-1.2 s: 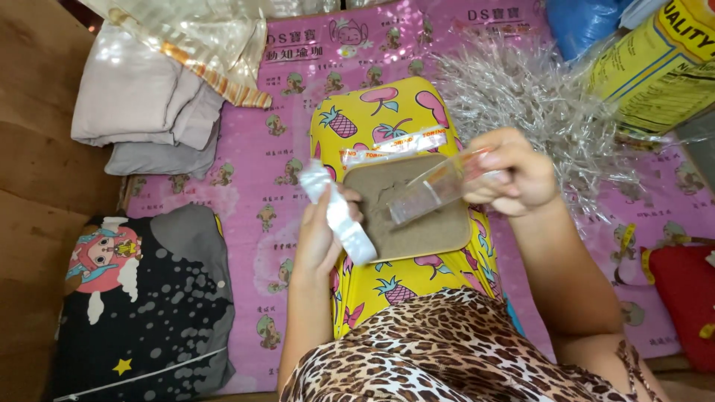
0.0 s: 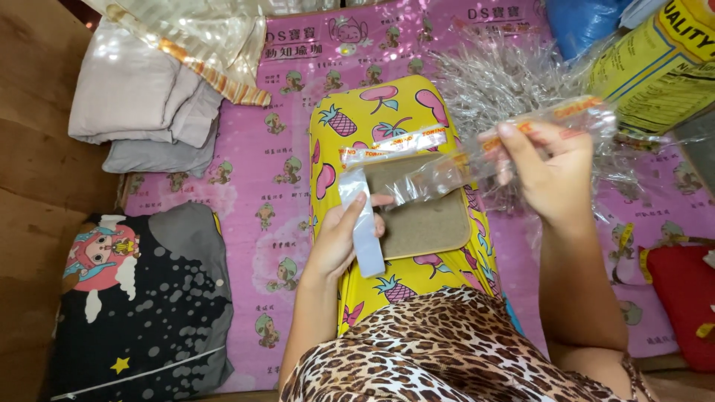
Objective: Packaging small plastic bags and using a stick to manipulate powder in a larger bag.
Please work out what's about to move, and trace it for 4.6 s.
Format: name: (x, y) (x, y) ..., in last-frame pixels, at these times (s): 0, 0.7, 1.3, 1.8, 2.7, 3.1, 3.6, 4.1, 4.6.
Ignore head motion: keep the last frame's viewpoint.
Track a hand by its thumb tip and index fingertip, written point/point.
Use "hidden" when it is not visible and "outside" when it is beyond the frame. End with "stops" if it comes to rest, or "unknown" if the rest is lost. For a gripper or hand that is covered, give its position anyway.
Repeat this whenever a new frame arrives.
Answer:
stack of small translucent plastic bags: (362, 221) (370, 232) (370, 248) (382, 247) (376, 241) (387, 249) (403, 231) (404, 217) (406, 215)
clear plastic wrapper with orange print: (483, 154) (440, 200) (428, 224) (436, 227) (415, 243) (420, 242) (440, 234) hidden hidden
left hand: (363, 195)/(390, 200) (378, 209)/(403, 216) (373, 228)/(404, 239) (391, 224)/(413, 230) (380, 217)/(412, 214) (391, 230)/(424, 223) (361, 220)/(391, 204) (390, 223)/(426, 250) (394, 225)/(426, 238)
right hand: (502, 126)/(487, 132) (459, 186)/(463, 157) (397, 252)/(401, 214) (407, 225)/(404, 225) (385, 259)/(382, 235) (392, 264)/(386, 227) (407, 239)/(400, 231) (416, 219)/(405, 215) (414, 222)/(408, 210)

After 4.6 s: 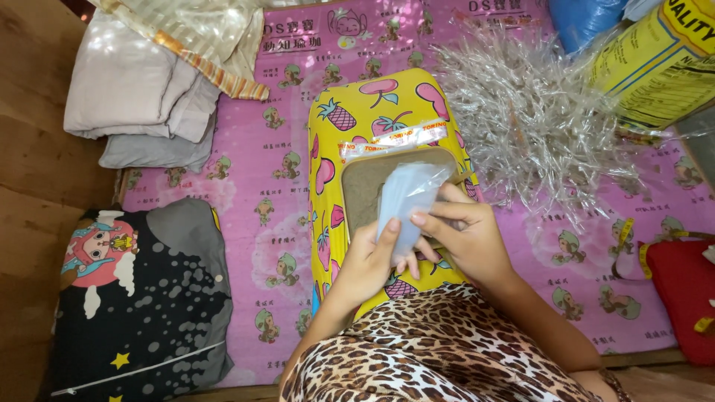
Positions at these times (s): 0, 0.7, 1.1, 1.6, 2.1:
left hand: (394, 220)/(426, 234) (396, 217)/(421, 246) (407, 219)/(402, 242) (377, 215)/(385, 237) (402, 229)/(388, 226)
right hand: (414, 217)/(408, 205) (424, 221)/(423, 231) (420, 223)/(417, 241) (425, 225)/(436, 248) (428, 228)/(434, 245)

